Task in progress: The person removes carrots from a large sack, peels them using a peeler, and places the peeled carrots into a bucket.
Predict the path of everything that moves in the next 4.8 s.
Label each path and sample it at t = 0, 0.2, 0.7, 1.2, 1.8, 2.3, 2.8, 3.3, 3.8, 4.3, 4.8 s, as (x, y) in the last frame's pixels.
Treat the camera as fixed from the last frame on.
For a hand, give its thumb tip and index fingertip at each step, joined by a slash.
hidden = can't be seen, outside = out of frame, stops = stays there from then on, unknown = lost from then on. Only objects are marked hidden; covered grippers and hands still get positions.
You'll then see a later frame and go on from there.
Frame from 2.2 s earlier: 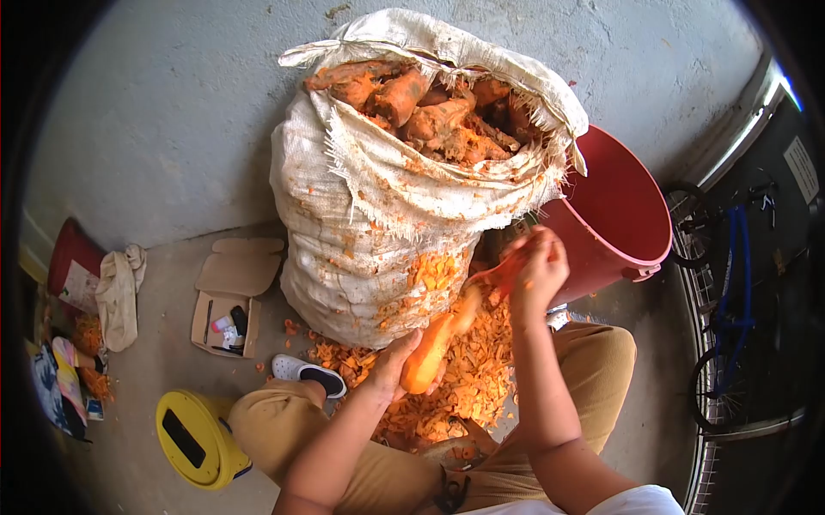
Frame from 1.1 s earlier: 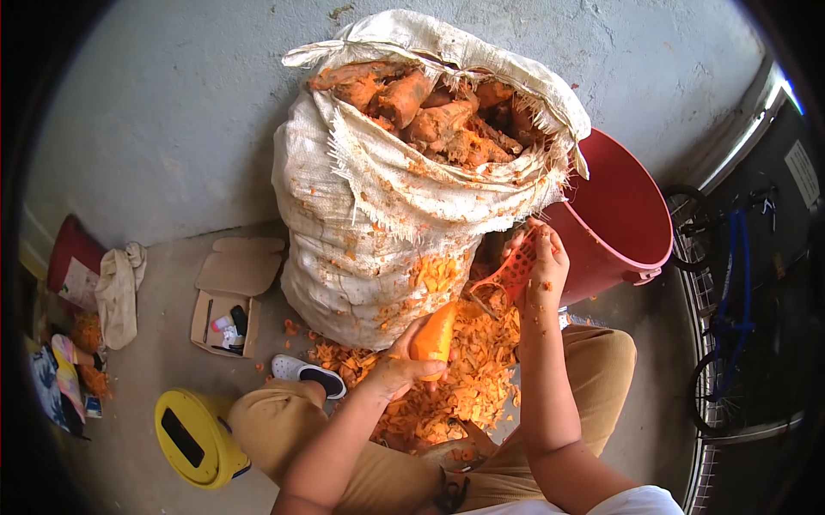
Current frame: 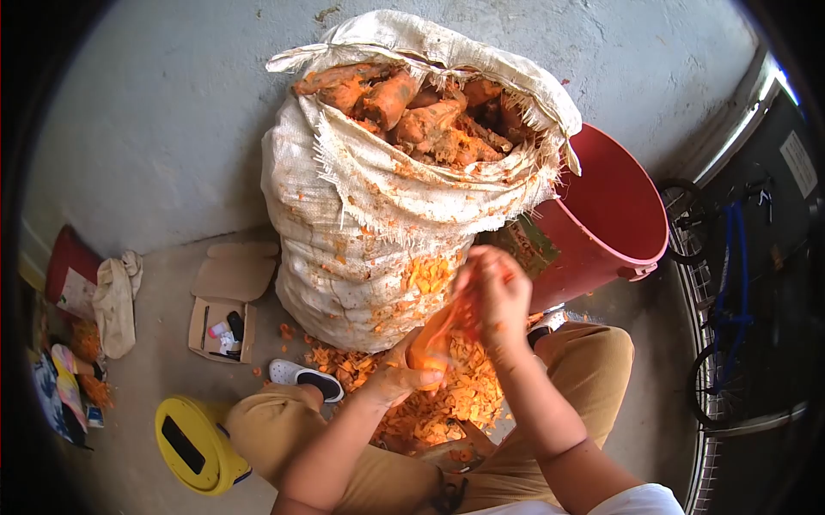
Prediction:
tapered peeled carrot: (429, 349) (429, 353) (427, 355) (424, 352) (427, 352) (416, 335) (418, 345) (423, 361) (397, 350) (399, 352) (416, 340)
red-orange plastic peeler: (454, 318) (460, 313) (463, 303) (469, 298) (490, 270) (489, 302) (474, 311) (506, 271) (479, 332) (443, 398) (452, 345)
left hand: (439, 377)/(445, 336) (439, 386)/(447, 339) (411, 362)/(445, 346) (398, 358)/(440, 348) (399, 361)/(442, 347) (414, 330)/(417, 329) (404, 326)/(427, 336) (413, 335)/(434, 351) (377, 325)/(397, 331) (376, 334)/(397, 339) (425, 343)/(420, 307)
right hand: (483, 257)/(468, 255) (490, 248)/(478, 248) (495, 247)/(480, 249) (499, 243)/(486, 245) (527, 229)/(514, 229) (519, 257)/(503, 256) (501, 261)/(485, 263) (550, 232)/(537, 230) (490, 283)/(476, 289) (423, 351)/(409, 358) (434, 347)/(437, 307)

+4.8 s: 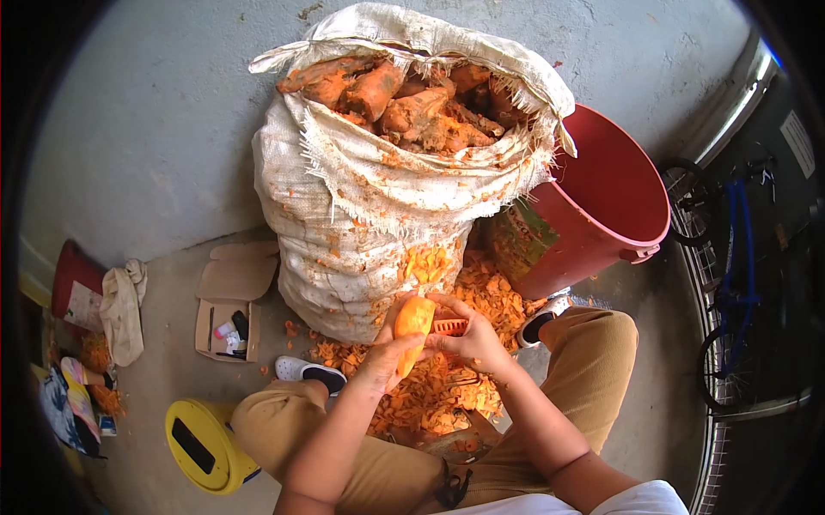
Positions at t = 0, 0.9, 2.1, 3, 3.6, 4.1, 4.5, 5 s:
tapered peeled carrot: (411, 331) (422, 339) (422, 355) (427, 349) (415, 335) (441, 317) (523, 289) (571, 257)
red-orange plastic peeler: (447, 335) (477, 329) (437, 324) (439, 317) (483, 298) (514, 305) (530, 312) (564, 300)
left hand: (420, 333)/(415, 297) (439, 355)/(428, 316) (404, 317)/(436, 336) (447, 362)/(433, 336) (394, 311)/(422, 310) (451, 314)/(445, 297) (533, 301)/(514, 268) (564, 277)/(568, 241)
right hand: (429, 337)/(432, 297) (458, 314)/(456, 295) (453, 265)/(450, 260) (443, 258)/(435, 260) (475, 253)/(472, 257) (492, 275)/(491, 282) (510, 282)/(499, 282) (549, 267)/(547, 253)

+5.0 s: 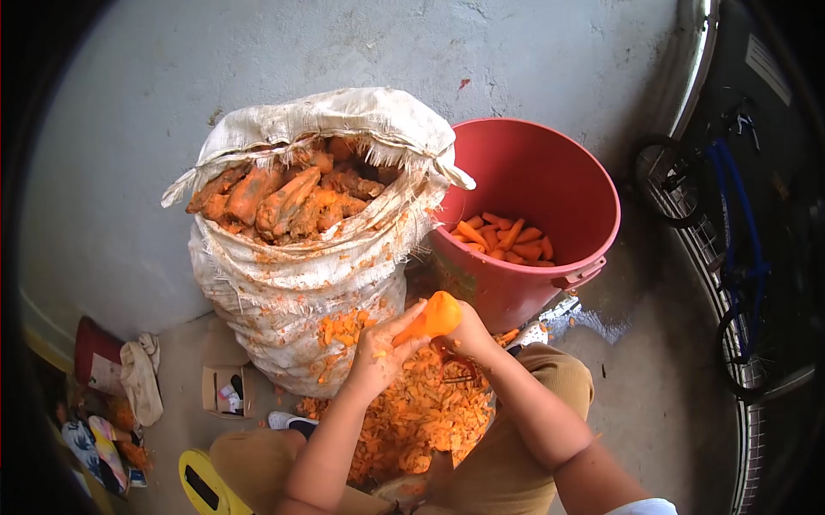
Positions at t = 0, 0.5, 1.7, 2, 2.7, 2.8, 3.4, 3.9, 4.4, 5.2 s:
tapered peeled carrot: (432, 318) (512, 194) hidden hidden hidden hidden hidden hidden hidden hidden
red-orange plastic peeler: (454, 357) (461, 310) (419, 310) (419, 310) (429, 309) stops
thick dirty carrot: (287, 200) (287, 200) (287, 200) (287, 200) (287, 200) (287, 200) (295, 191) (263, 234) stops
left hand: (427, 341)/(424, 302) (497, 212)/(507, 175) (327, 271)/(331, 274) (333, 274)/(335, 268) (275, 184)/(273, 172) (288, 188)/(286, 173) (306, 199)/(303, 176) (252, 268)/(248, 239) (271, 259)/(252, 243) (270, 253)/(257, 244)
right hand: (430, 325)/(427, 312) (443, 295)/(443, 296) (404, 303)/(406, 302) (404, 303)/(406, 300) (414, 303)/(415, 299) (413, 303)/(414, 299) (414, 301)/(415, 297) stops

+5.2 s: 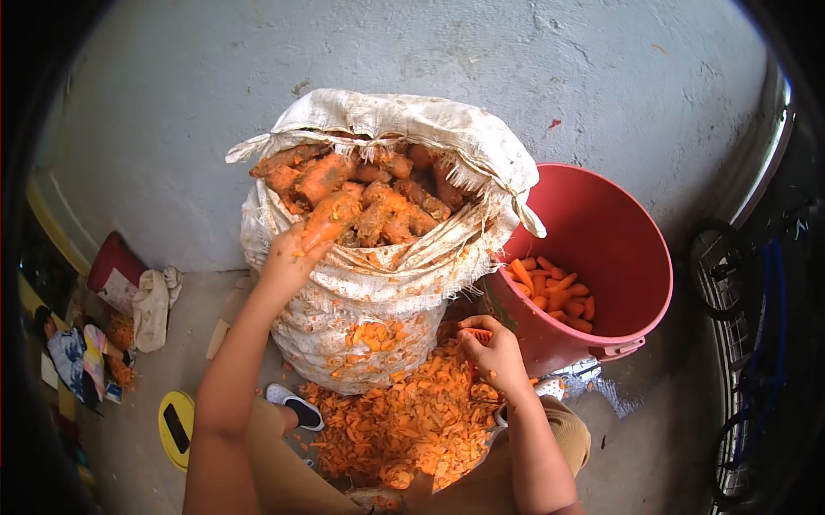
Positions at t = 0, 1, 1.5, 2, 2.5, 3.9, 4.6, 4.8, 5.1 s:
red-orange plastic peeler: (473, 344) (332, 368) (446, 337) (427, 340) (382, 358) (390, 351) (365, 365) (340, 379) (423, 346)
thick dirty carrot: (326, 223) (341, 378) (344, 387) (341, 398) (347, 393) (345, 395) (334, 388) stops
left hand: (328, 245)/(316, 231) (351, 406)/(342, 376) (342, 414)/(341, 392) (338, 421)/(342, 404) (342, 417)/(346, 402) (343, 418)/(348, 406) (328, 408)/(338, 405) (327, 410)/(338, 407) (319, 407)/(332, 409)
right hand: (463, 333)/(464, 329) (343, 332)/(348, 323) (481, 293)/(482, 290) (455, 294)/(456, 293) (402, 316)/(402, 316) (409, 313)/(408, 316) (383, 320)/(383, 322) (354, 337)/(357, 334) (450, 303)/(447, 304)

